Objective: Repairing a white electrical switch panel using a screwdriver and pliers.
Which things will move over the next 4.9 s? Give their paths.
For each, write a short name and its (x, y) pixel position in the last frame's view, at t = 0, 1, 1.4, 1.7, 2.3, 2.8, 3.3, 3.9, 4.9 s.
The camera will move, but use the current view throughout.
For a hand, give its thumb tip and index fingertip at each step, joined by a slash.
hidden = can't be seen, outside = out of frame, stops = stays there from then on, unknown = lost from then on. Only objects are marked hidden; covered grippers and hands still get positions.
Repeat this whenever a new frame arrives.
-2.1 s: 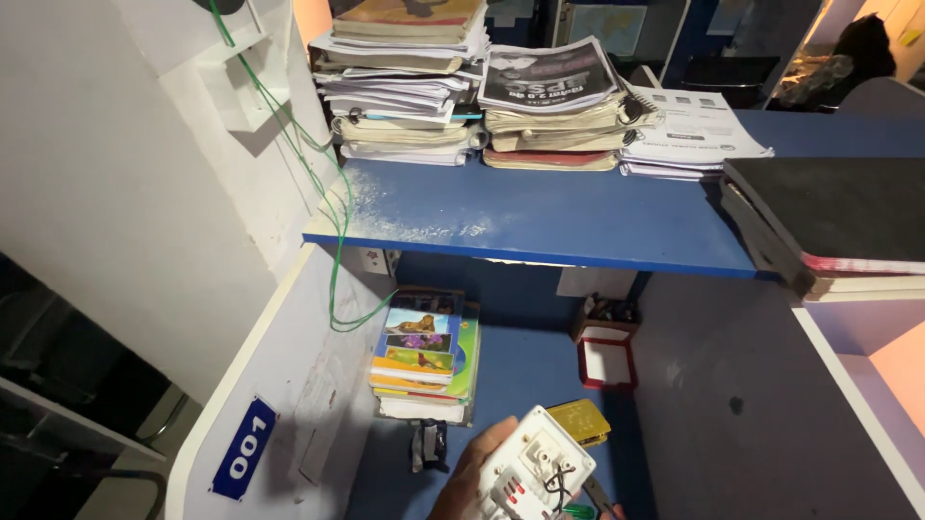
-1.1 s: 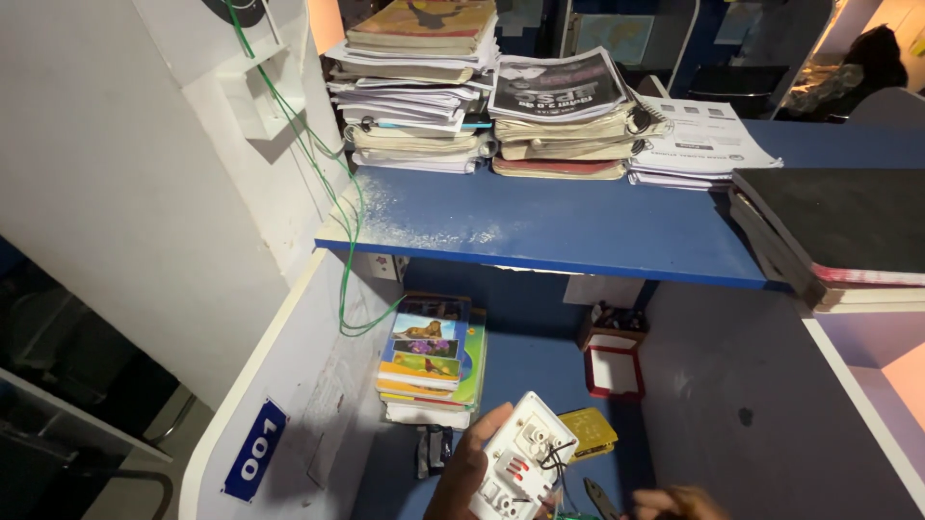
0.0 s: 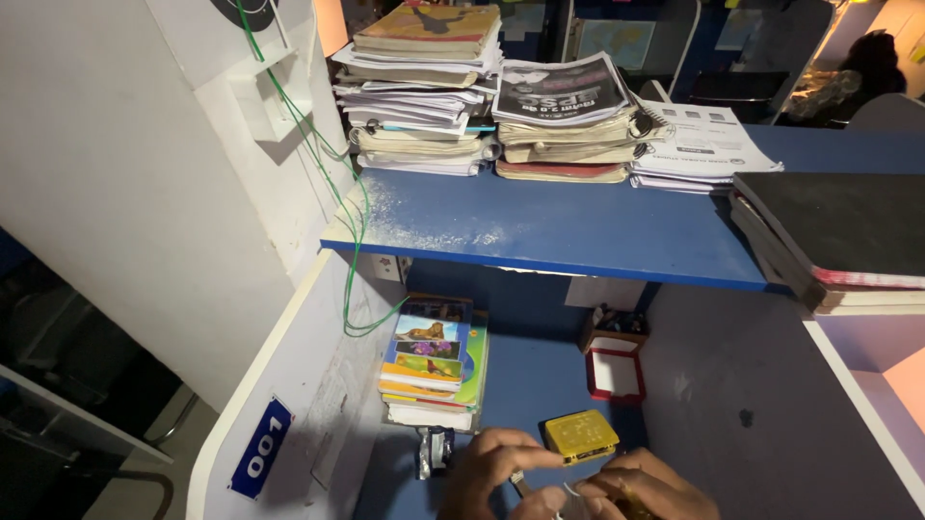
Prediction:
white electrical switch panel: (569, 507) (557, 478) (550, 444) (552, 444) (545, 431) (537, 421) (529, 414) (530, 401) (526, 393)
yellow screwdriver: (630, 506) hidden hidden hidden (614, 498) (576, 492) (562, 465) (574, 452) (562, 457)
left hand: (550, 487)/(541, 455) (500, 446)/(560, 432) (511, 449)/(518, 395) (518, 455)/(516, 396) (501, 426)/(510, 384) (498, 429)/(501, 377) (493, 429)/(494, 375) (508, 446)/(511, 358) (526, 457)/(500, 373)
right hand: (599, 490)/(604, 481) (598, 499)/(600, 488) (600, 496)/(594, 506) (602, 503)/(599, 489) (580, 500)/(582, 482) (582, 482)/(573, 469) (556, 478)/(558, 460) (564, 469)/(566, 444) (558, 460)/(556, 441)

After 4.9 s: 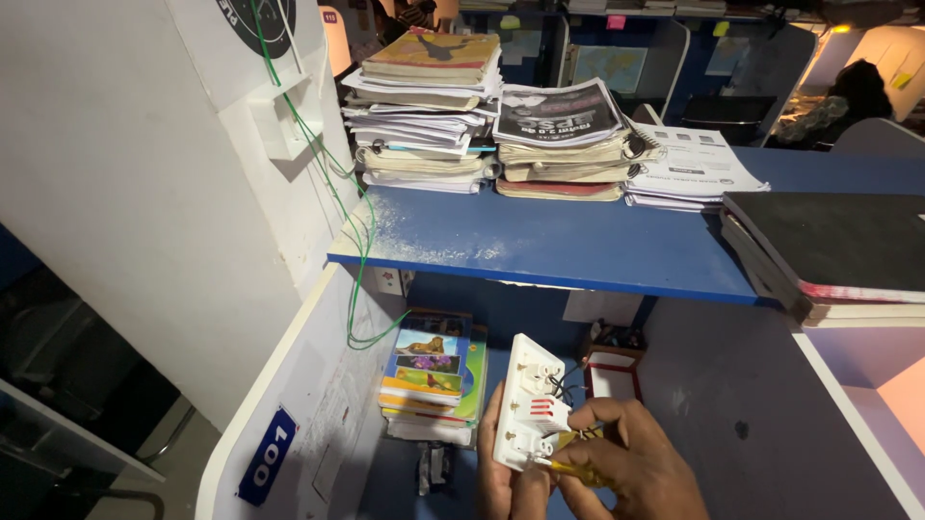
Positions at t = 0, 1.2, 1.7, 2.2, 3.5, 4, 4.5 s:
white electrical switch panel: (530, 406) (544, 414) (549, 417) (553, 419) (549, 428) (554, 441) (542, 451)
yellow screwdriver: (567, 469) (620, 459) (595, 471) (592, 476) (586, 490) (577, 500) (563, 502)
left hand: (531, 470)/(504, 386) (539, 451)/(518, 385) unknown
right hand: (562, 472)/(560, 453) (641, 483)/(636, 454) (637, 519)/(620, 485) (635, 519)/(609, 485) (600, 506)/(602, 489) outside/(596, 499) (593, 516)/(574, 489)

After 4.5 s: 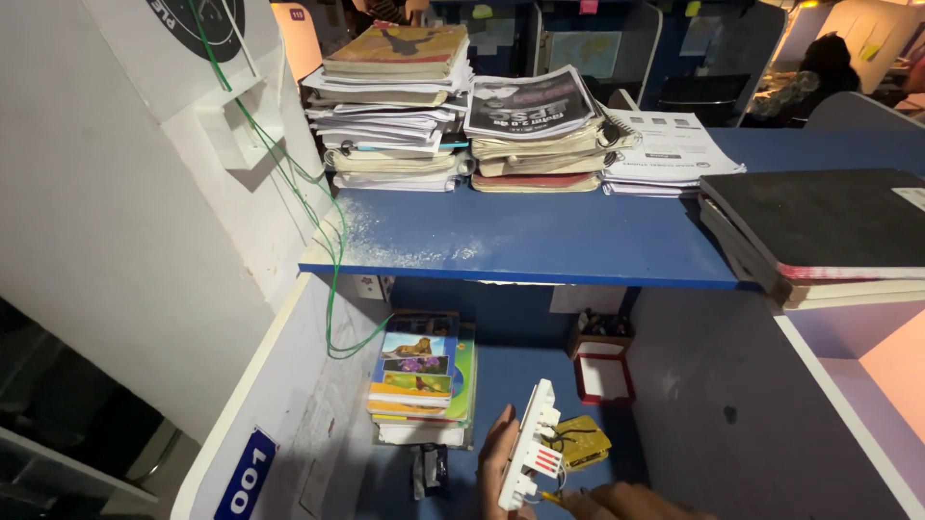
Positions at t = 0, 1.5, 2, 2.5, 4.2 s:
white electrical switch panel: (532, 446) hidden hidden (529, 468) hidden
yellow screwdriver: (554, 498) (622, 456) (598, 476) (571, 498) hidden
right hand: (584, 510)/(564, 484) (609, 490)/(611, 468) (584, 511)/(569, 487) (552, 493)/(548, 469) unknown

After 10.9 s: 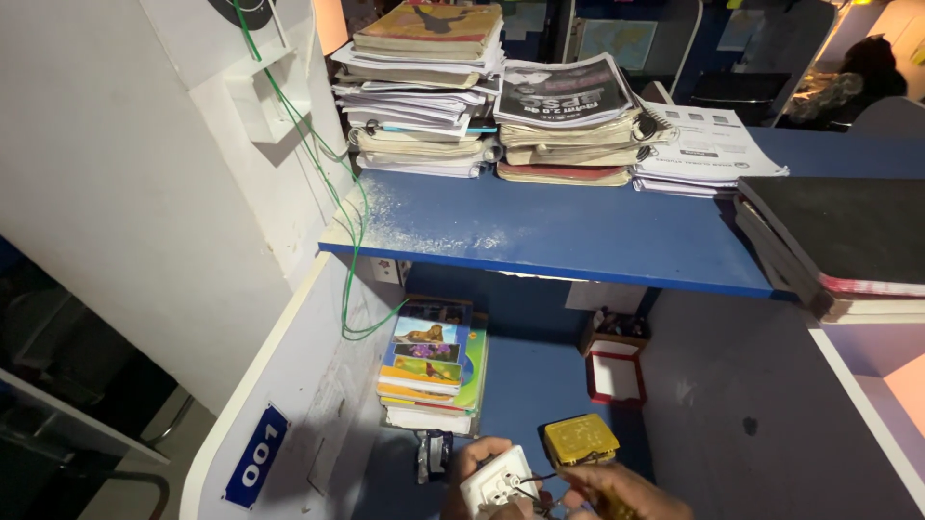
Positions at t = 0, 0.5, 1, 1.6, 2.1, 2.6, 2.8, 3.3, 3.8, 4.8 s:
white electrical switch panel: hidden hidden (511, 491) (515, 493) (522, 501) (524, 505) (525, 506) (525, 509) (512, 506) (521, 504)
yellow screwdriver: (613, 504) (616, 506) (616, 510) (624, 512) hidden hidden hidden hidden (670, 511) (586, 515)
right hand: (581, 500)/(571, 469) (567, 498)/(573, 473) (572, 499)/(579, 483) (590, 507)/(588, 494) unknown

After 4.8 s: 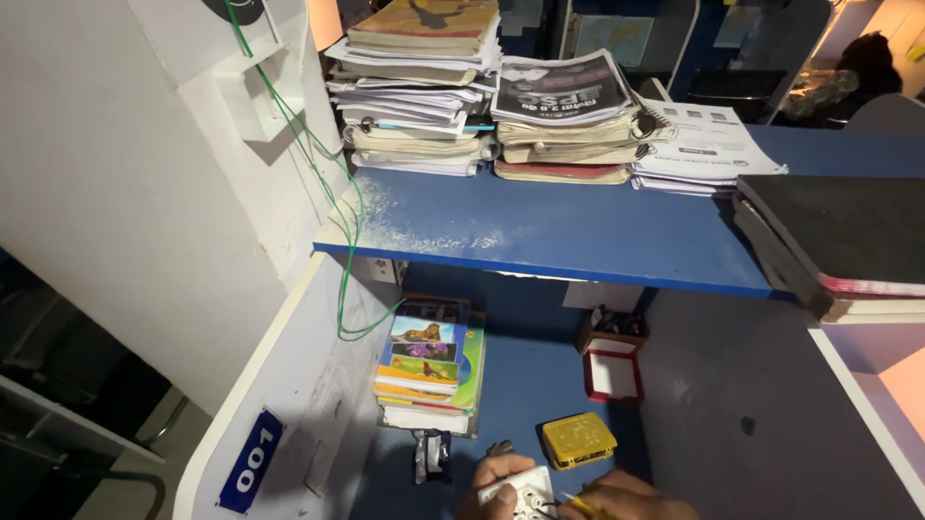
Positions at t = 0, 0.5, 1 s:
yellow screwdriver: (587, 507) (606, 486) (627, 490)
right hand: (579, 490)/(571, 505) (575, 491)/(581, 491) (597, 496)/(596, 486)

